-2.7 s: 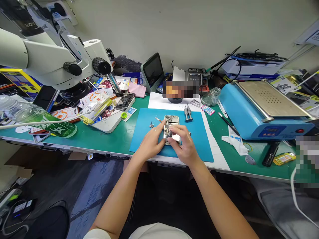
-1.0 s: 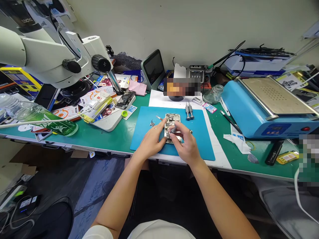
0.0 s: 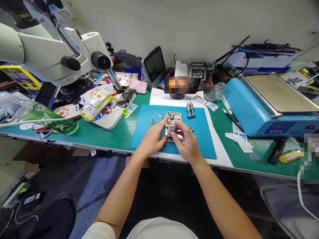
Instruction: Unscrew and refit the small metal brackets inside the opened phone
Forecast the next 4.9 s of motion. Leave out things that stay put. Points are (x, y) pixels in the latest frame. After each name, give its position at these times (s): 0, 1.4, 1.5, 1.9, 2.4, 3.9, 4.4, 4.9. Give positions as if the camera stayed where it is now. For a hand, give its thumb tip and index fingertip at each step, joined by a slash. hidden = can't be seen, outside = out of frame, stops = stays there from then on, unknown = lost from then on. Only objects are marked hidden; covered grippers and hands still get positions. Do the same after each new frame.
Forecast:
silver precision screwdriver: (173, 129) (172, 131) (172, 132) (172, 133) (171, 132) (192, 127) (189, 127) (176, 127)
right hand: (172, 133)/(173, 120) (172, 135)/(171, 125) (172, 136)/(170, 126) (170, 137)/(169, 127) (173, 134)/(170, 125) (189, 131)/(197, 117) (185, 131)/(192, 117) (175, 131)/(178, 118)

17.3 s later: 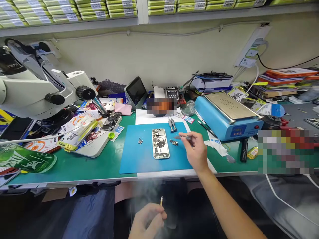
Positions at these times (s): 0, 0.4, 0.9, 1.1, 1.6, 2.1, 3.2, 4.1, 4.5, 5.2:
silver precision screwdriver: (185, 137) (187, 137) (181, 139) (180, 137) (192, 136) (194, 136) (192, 135) (180, 125) (178, 128) (177, 123)
lit cigarette: (161, 202) (166, 197) (176, 205) (177, 203) (143, 140) (144, 134) stops
left hand: (161, 207)/(164, 209) (167, 206)/(168, 209) (178, 213)/(179, 218) (177, 212)/(181, 217) (147, 152)/(149, 144) (156, 152)/(149, 133) (151, 152)/(147, 131) (155, 151)/(147, 132) stops
right hand: (182, 137)/(185, 135) (184, 136)/(185, 135) (180, 139)/(175, 133) (180, 138)/(175, 134) (191, 134)/(194, 126) (191, 135)/(191, 128) (186, 137)/(195, 122) (183, 127)/(173, 126) (181, 126)/(173, 124) (177, 130)/(172, 129)

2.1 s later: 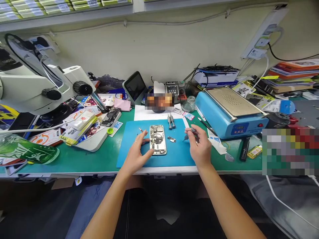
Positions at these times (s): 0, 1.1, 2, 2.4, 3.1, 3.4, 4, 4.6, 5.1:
silver precision screwdriver: (191, 133) (189, 132) (179, 122) (177, 125) (175, 120) stops
silver precision screwdriver: (172, 121) (172, 121) (172, 121) (172, 121) (172, 121) (172, 120) (189, 124) (184, 134) (163, 137)
right hand: (188, 132)/(189, 125) (183, 134)/(193, 119) (182, 124)/(172, 123) (180, 122)/(172, 121) (175, 127)/(170, 125) (175, 127)/(173, 127) (195, 125)/(194, 126) (180, 135)/(182, 124) (161, 141)/(162, 126)

